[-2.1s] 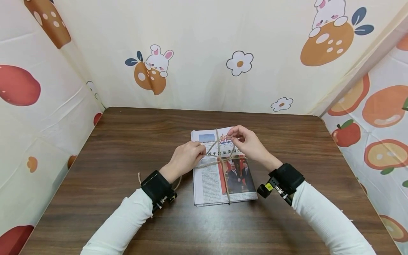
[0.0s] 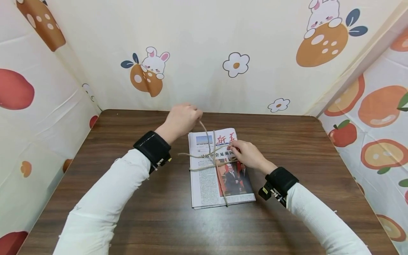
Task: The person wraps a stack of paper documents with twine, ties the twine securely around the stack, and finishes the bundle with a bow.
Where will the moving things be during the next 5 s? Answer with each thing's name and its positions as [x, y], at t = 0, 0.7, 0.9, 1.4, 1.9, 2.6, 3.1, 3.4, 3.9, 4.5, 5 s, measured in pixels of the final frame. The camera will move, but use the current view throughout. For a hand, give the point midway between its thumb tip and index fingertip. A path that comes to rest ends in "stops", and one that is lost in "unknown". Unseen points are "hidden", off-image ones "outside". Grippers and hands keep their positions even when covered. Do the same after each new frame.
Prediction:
left hand: [197, 119] [216, 125] [209, 133] [210, 146] [212, 152] [205, 145] [204, 141] [204, 140] [204, 141] [200, 145] [187, 156]
right hand: [230, 150] [230, 152] [230, 151] [228, 147] [225, 145] [217, 151] [216, 142] [216, 140] [220, 143] [217, 145] [217, 146]

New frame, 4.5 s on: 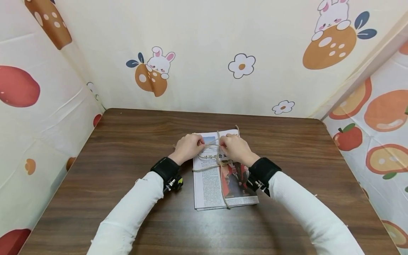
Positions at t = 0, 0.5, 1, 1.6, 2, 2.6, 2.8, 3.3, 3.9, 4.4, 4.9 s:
stack of newspapers: [224, 169] [224, 169] [224, 169] [224, 169] [224, 169] [224, 169] [224, 169] [224, 176] [224, 176] [224, 176] [225, 181]
left hand: [203, 146] [190, 157] [188, 159] [174, 159] [163, 162] [148, 167] [145, 170] [140, 173] [183, 170] [213, 169] [208, 170]
right hand: [221, 146] [222, 148] [227, 145] [245, 143] [258, 146] [275, 158] [278, 160] [278, 164] [250, 165] [236, 167] [240, 169]

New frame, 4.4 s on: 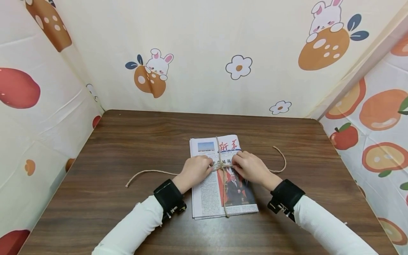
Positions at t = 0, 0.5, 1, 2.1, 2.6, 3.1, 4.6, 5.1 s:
left hand: [211, 168] [207, 169] [205, 171] [209, 171] [215, 172] [216, 173] [219, 168] [213, 160]
right hand: [234, 167] [238, 169] [238, 172] [250, 162] [244, 156] [231, 148] [222, 167] [223, 168]

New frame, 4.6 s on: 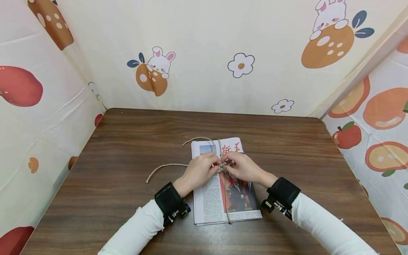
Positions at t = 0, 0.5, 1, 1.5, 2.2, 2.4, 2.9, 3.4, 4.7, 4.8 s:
left hand: [220, 167] [215, 159] [208, 157] [197, 158] [194, 176] [201, 184] [219, 188] [213, 170] [215, 160] [215, 160]
right hand: [224, 166] [225, 167] [224, 166] [225, 162] [224, 162] [224, 162] [224, 162] [223, 163] [215, 183] [215, 183]

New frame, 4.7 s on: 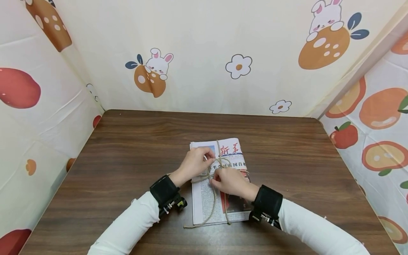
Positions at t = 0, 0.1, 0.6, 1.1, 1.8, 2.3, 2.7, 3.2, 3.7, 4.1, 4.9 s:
left hand: [213, 160] [214, 160] [211, 162] [208, 166] [207, 174] [212, 165] [214, 163] [219, 163] [223, 165] stops
right hand: [213, 184] [213, 183] [219, 183] [233, 175] [239, 172] [239, 174] [239, 173] [236, 172] [232, 170] [231, 168] [227, 166]

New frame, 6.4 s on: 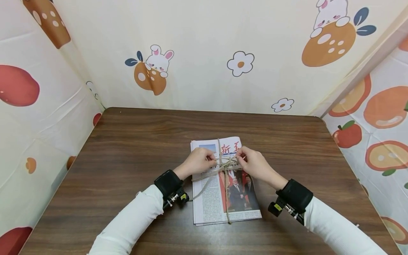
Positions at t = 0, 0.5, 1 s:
left hand: [215, 165] [208, 167] [203, 169]

